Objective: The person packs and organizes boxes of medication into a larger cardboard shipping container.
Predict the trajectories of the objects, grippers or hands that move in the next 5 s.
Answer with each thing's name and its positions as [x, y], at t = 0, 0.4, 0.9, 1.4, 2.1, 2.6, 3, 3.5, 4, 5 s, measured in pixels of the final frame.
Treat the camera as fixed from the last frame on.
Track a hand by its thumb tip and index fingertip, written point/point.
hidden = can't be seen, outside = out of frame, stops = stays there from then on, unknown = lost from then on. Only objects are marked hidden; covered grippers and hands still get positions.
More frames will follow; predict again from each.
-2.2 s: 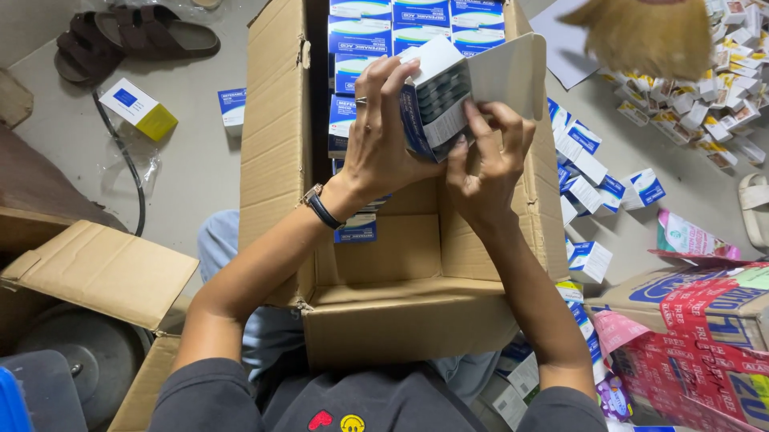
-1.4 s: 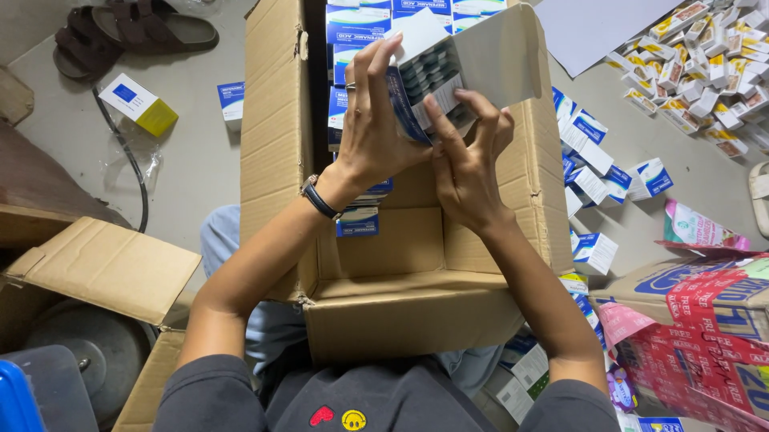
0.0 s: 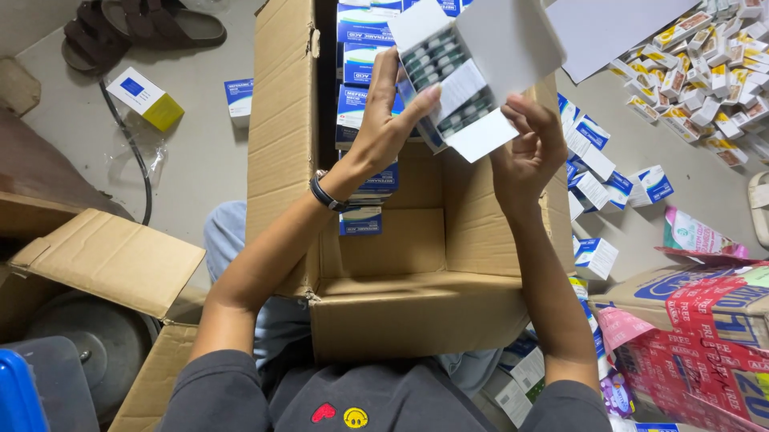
blue and white medicine box: [447, 82] [460, 84] [456, 106] [456, 103] [453, 104] [445, 102] [445, 105] [453, 103] stops
left hand: [437, 98]/[419, 50] [440, 110]/[420, 40] [429, 93]/[440, 66] [430, 92]/[434, 46] [461, 138]/[448, 57] [454, 126]/[439, 55] [450, 136]/[440, 47] [480, 157]/[427, 46] [461, 150]/[439, 53] [467, 157]/[435, 49]
right hand: [485, 126]/[512, 100] [489, 125]/[535, 95] [496, 136]/[495, 103] [483, 146]/[576, 126] [478, 126]/[505, 95] [469, 143]/[470, 113] [467, 141]/[463, 113] [478, 141]/[473, 115] [467, 133]/[472, 117] [467, 134]/[472, 99]

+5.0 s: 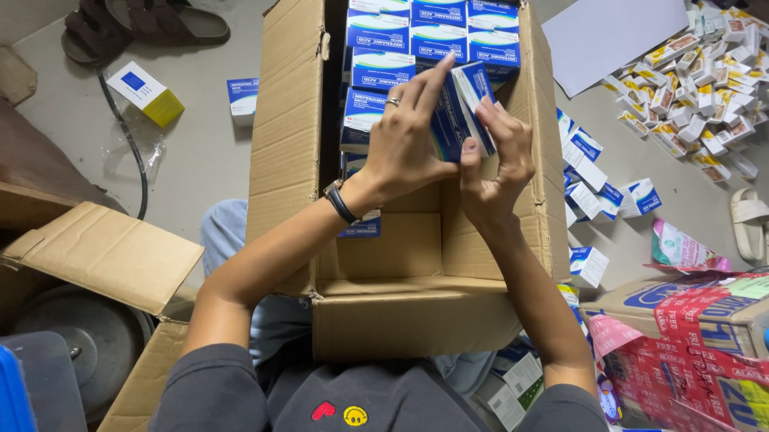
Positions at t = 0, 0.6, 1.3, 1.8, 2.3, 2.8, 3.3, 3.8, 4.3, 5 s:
blue and white medicine box: [461, 110] [463, 98] [452, 138] [380, 156] [380, 143] [385, 141] [384, 154] stops
blue and white medicine box: hidden hidden hidden hidden hidden hidden hidden hidden [649, 248] [496, 129]
left hand: [470, 161]/[443, 54] [465, 151]/[435, 45] [429, 143]/[432, 109] [360, 111]/[327, 79] [364, 118]/[357, 98] [375, 122]/[359, 96] [416, 125]/[417, 82] [639, 250]/[646, 243] [639, 250]/[669, 228] [500, 194]/[488, 90]
right hand: [472, 138]/[478, 104] [462, 136]/[474, 105] [491, 128]/[497, 81] [406, 183]/[406, 135] [398, 167]/[415, 118] [399, 166]/[425, 114] [686, 217]/[702, 200] [542, 263]/[563, 235] [590, 264]/[679, 248] [529, 154]/[533, 110]

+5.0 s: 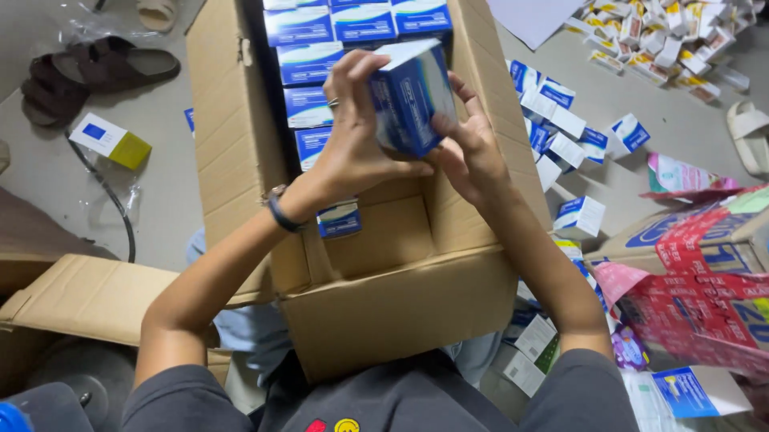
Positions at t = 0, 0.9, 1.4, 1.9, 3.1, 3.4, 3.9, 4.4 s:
blue and white medicine box: [411, 96] [412, 95] [400, 79] [424, 111] [424, 121] [425, 120] [421, 122] [410, 104]
folded white paper leaflet: hidden hidden hidden hidden [419, 102] [421, 109] [419, 106] [408, 90]
left hand: [428, 161]/[380, 56] [420, 140]/[415, 47] [394, 105]/[423, 63] [417, 165]/[408, 55] [404, 114]/[412, 59] [410, 162]/[408, 61] [407, 190]/[389, 52] [409, 151]/[385, 53]
right hand: [446, 115]/[457, 73] [433, 101]/[445, 54] [428, 112]/[436, 62] [516, 107]/[519, 82] [498, 104]/[511, 87] [499, 104]/[513, 87] [495, 105]/[508, 80] [442, 86]/[441, 68]

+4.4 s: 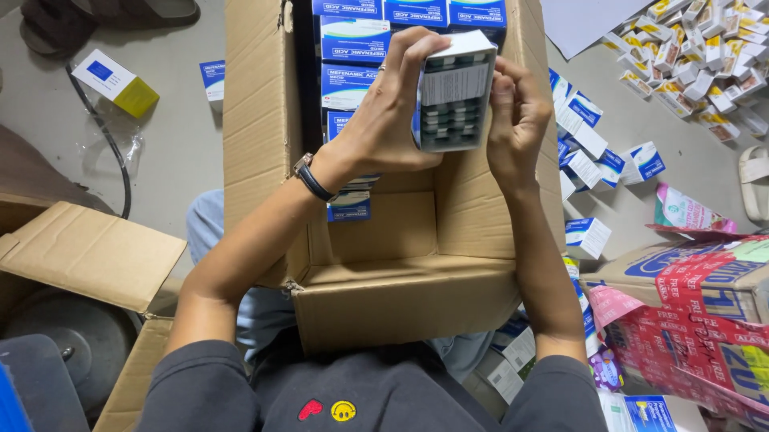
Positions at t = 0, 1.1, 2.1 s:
blue and white medicine box: [454, 98] [435, 57] [448, 78]
folded white paper leaflet: [454, 84] [506, 150] [497, 45]
left hand: [444, 148]/[443, 42] [434, 108]/outside [432, 127]/[434, 24]
right hand: [491, 84]/[490, 63] [484, 123]/[491, 113] [503, 92]/[529, 41]

